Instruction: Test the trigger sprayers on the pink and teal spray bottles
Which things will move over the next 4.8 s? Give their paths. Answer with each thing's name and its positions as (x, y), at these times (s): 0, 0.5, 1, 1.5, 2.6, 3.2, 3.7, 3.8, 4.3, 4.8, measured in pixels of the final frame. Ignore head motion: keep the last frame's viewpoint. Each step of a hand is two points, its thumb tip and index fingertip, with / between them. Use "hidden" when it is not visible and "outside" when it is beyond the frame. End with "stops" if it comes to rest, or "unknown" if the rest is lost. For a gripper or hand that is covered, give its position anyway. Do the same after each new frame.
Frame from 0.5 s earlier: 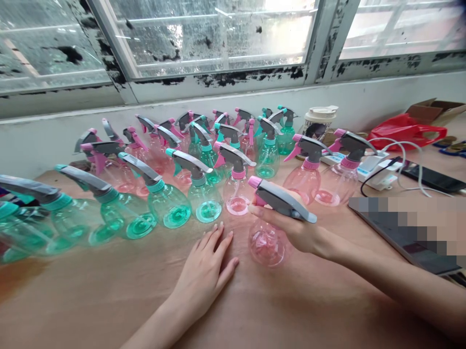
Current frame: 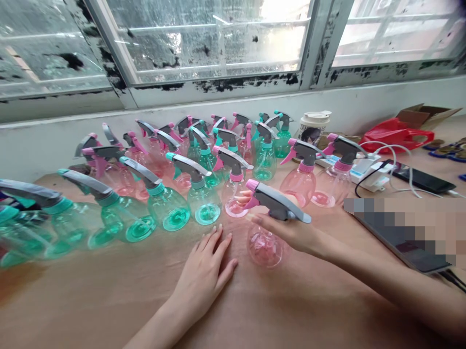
pink spray bottle with grey trigger head: (267, 228) (268, 231) (285, 206) (271, 182) (270, 176) stops
darker pink spray bottle with grey trigger head: (300, 177) (300, 177) (300, 177) (300, 177) (305, 168) (328, 210) (323, 283) (313, 284) (289, 272) (265, 246)
right hand: (248, 219)/(243, 200) (257, 246)/(256, 196) (284, 206)/(287, 196) (265, 180)/(274, 172) (291, 172)/(303, 160) (311, 222)/(315, 200) (289, 302)/(265, 224) (277, 265)/(262, 229) (277, 240)/(258, 231) (243, 229)/(256, 233)

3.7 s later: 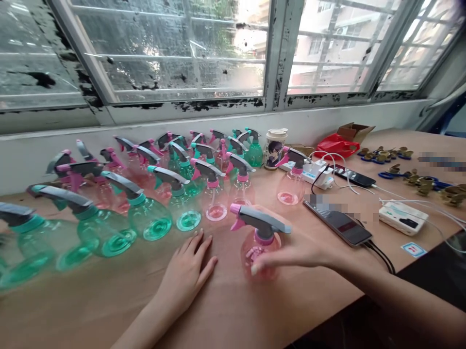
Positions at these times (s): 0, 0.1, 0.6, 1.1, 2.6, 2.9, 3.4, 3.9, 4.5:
darker pink spray bottle with grey trigger head: (262, 245) (255, 249) (239, 246) (222, 227) (220, 220) stops
right hand: (250, 272)/(234, 219) (242, 247)/(232, 224) (244, 231)/(228, 225) (216, 224)/(227, 227) (216, 233)/(209, 218) (214, 224)/(218, 223) (218, 221)/(231, 224) (218, 220)/(205, 207) (217, 222)/(213, 214)

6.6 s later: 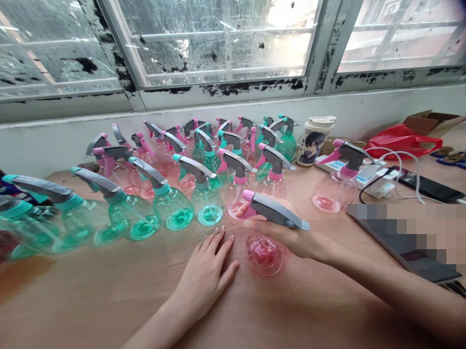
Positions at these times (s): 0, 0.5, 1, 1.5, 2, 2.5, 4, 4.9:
darker pink spray bottle with grey trigger head: (268, 237) (268, 237) (269, 236) (269, 236) (268, 236) (269, 237) (317, 200) (303, 181)
right hand: (247, 225)/(247, 220) (246, 227)/(261, 226) (249, 225)/(240, 208) (248, 223)/(245, 214) (247, 225)/(253, 222) (247, 229)/(247, 218) (314, 196)/(320, 186) (304, 180)/(313, 167)

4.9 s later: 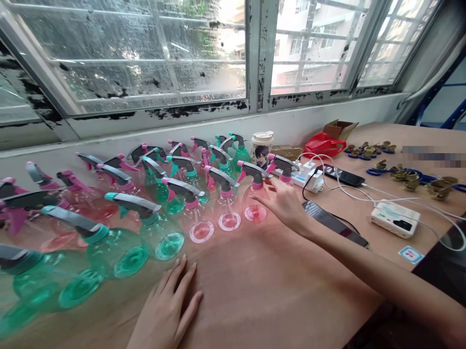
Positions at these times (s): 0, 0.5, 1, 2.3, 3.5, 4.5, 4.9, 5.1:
pink spray bottle with grey trigger head: (282, 174) (282, 174) (295, 182) hidden (139, 327) (159, 315) (145, 325) (145, 325)
right hand: (253, 196)/(260, 182) (286, 184)/(296, 179) (286, 175)/(288, 174) (217, 296)/(203, 243) (183, 274)/(184, 268) (185, 275)/(168, 255) (183, 275)/(179, 268) (184, 273)/(192, 268)

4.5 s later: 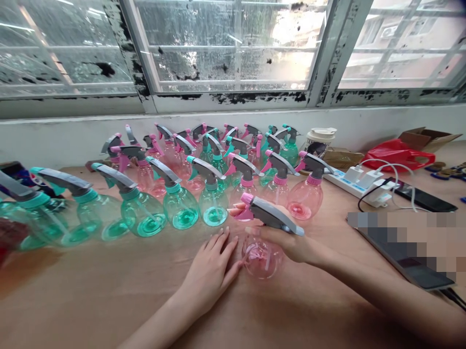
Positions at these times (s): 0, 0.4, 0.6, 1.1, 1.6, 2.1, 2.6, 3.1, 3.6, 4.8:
right hand: (248, 231)/(234, 210) (248, 230)/(245, 223) (248, 228)/(254, 228) (252, 228)/(241, 215) (252, 228)/(250, 229) (252, 229)/(240, 218) (253, 228)/(258, 230) (254, 228)/(248, 219) (259, 228)/(262, 230) (251, 229)/(258, 229)

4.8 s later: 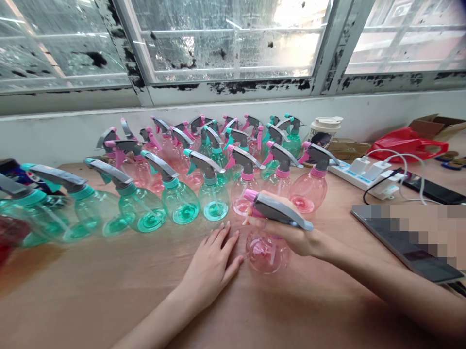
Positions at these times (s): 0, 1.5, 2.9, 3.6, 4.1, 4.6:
pink spray bottle with grey trigger head: (269, 235) (268, 232) (269, 238) (355, 253) (413, 185) (383, 171)
left hand: (241, 256)/(239, 236) (240, 256)/(239, 236) (241, 255)/(239, 238) (238, 251)/(235, 232) (228, 247)/(235, 229) (227, 246)/(235, 228)
right hand: (251, 224)/(259, 224) (251, 222)/(247, 220) (248, 224)/(265, 218) (320, 240)/(316, 228) (360, 186)/(355, 189) (344, 171)/(341, 170)

